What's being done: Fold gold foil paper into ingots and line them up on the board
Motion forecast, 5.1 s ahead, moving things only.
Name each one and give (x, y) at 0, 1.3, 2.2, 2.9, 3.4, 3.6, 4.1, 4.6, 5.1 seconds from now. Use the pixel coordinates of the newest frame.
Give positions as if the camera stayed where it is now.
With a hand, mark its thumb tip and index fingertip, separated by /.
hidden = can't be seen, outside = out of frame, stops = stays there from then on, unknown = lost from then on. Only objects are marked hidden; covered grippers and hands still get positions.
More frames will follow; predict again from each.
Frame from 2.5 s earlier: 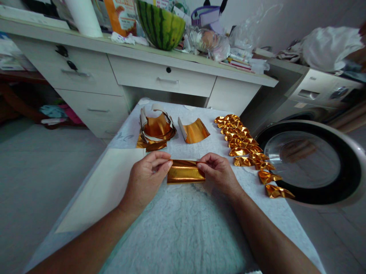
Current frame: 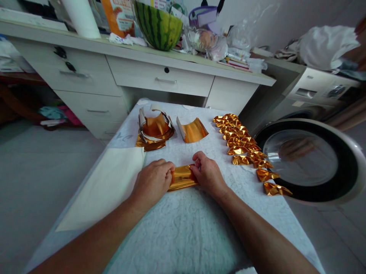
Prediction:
left hand: (168, 172)/(173, 175) (177, 175)/(182, 172) (176, 179)/(182, 180) (175, 188)/(187, 178) (173, 190)/(187, 176) (173, 190)/(187, 176) (170, 191)/(186, 177) (170, 190)/(186, 178) (173, 197)/(187, 178)
right hand: (194, 167)/(192, 162) (186, 173)/(187, 172) (188, 173)/(185, 173) (175, 182)/(183, 174) (170, 187)/(183, 174) (171, 188)/(183, 172) (184, 188)/(189, 157) (196, 186)/(192, 158) (205, 181)/(196, 158)

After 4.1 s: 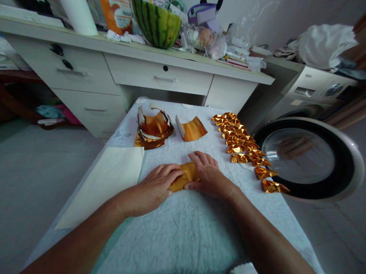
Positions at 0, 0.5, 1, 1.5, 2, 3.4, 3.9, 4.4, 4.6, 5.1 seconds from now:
gold foil paper sheet: (185, 176) (185, 176) (185, 176) (183, 179) (183, 169) (180, 168) stops
left hand: (169, 189)/(185, 175) (169, 189)/(185, 176) (172, 195)/(186, 176) (174, 191)/(185, 177) (174, 173)/(182, 173) (175, 177)/(178, 180) (175, 177)/(173, 181) (174, 173)/(175, 179) (174, 173)/(174, 179) (172, 172)/(171, 179)
right hand: (183, 187)/(189, 156) (195, 184)/(191, 157) (204, 180)/(195, 156) (185, 191)/(182, 175) (195, 178)/(187, 175) (187, 177)/(184, 179) (188, 174)/(189, 178) (190, 171)/(189, 175) stops

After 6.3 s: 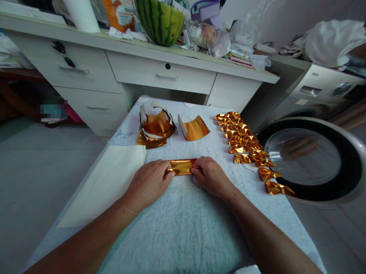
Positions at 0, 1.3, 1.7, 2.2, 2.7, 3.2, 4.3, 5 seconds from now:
left hand: (171, 171)/(169, 177) (170, 172)/(167, 172) (169, 172)/(168, 170) (169, 172)/(168, 171) (169, 172)/(167, 172) (168, 172)/(168, 170) (174, 178)/(182, 175) (174, 180)/(178, 181)
right hand: (193, 169)/(194, 172) (193, 169)/(194, 172) (193, 169)/(195, 173) (193, 168)/(195, 172) (192, 168)/(195, 172) (192, 168)/(195, 172) (195, 169)/(196, 169) (190, 170)/(185, 172)

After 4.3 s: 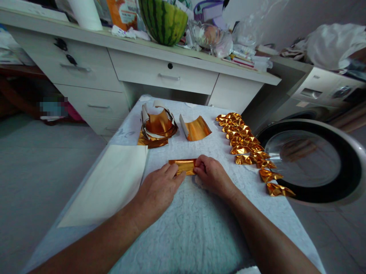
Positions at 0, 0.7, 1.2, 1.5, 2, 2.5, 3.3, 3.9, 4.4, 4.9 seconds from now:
left hand: (176, 178)/(183, 175) (175, 180)/(179, 181) (175, 172)/(175, 175) (172, 172)/(175, 173) (171, 173)/(175, 174) (172, 172)/(175, 175) (172, 173)/(175, 175) (177, 172)/(176, 172) (169, 173)/(179, 169) (168, 174)/(179, 167)
right hand: (197, 169)/(197, 170) (191, 170)/(186, 173) (182, 171)/(186, 170) (178, 172)/(186, 167) (181, 172)/(183, 149) (195, 171)/(195, 147) (194, 165)/(201, 145) (185, 170)/(196, 147) (190, 171)/(195, 147) (200, 172)/(196, 148)

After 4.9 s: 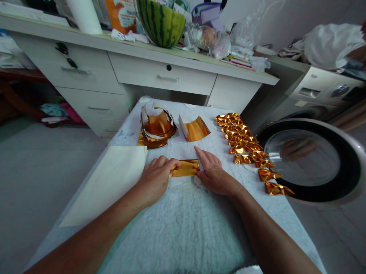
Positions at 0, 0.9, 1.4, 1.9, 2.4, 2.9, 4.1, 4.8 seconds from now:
left hand: (168, 174)/(179, 167) (177, 176)/(176, 157) (175, 176)/(176, 166) (174, 173)/(174, 173) (174, 174)/(174, 173) (173, 174)/(176, 171) (175, 165)/(174, 162) (183, 171)/(187, 168)
right hand: (199, 172)/(195, 148) (198, 171)/(191, 160) (198, 172)/(194, 169) (196, 170)/(195, 171) (197, 168)/(191, 164) (198, 169)/(195, 171) (196, 164)/(195, 166) (191, 165)/(191, 164)

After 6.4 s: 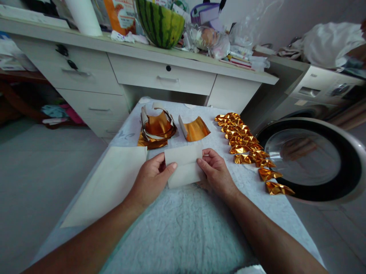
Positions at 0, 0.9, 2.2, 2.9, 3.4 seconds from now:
gold foil paper sheet: (185, 165) (180, 165) (183, 174) (182, 169) (184, 170)
left hand: (178, 166)/(179, 157) (167, 160)/(170, 160) (172, 173)/(180, 174) (182, 178)/(180, 181) (176, 174)/(175, 179)
right hand: (198, 159)/(199, 157) (195, 167)/(192, 162) (199, 178)/(189, 173) (191, 184)/(190, 183) (193, 169)/(193, 174)

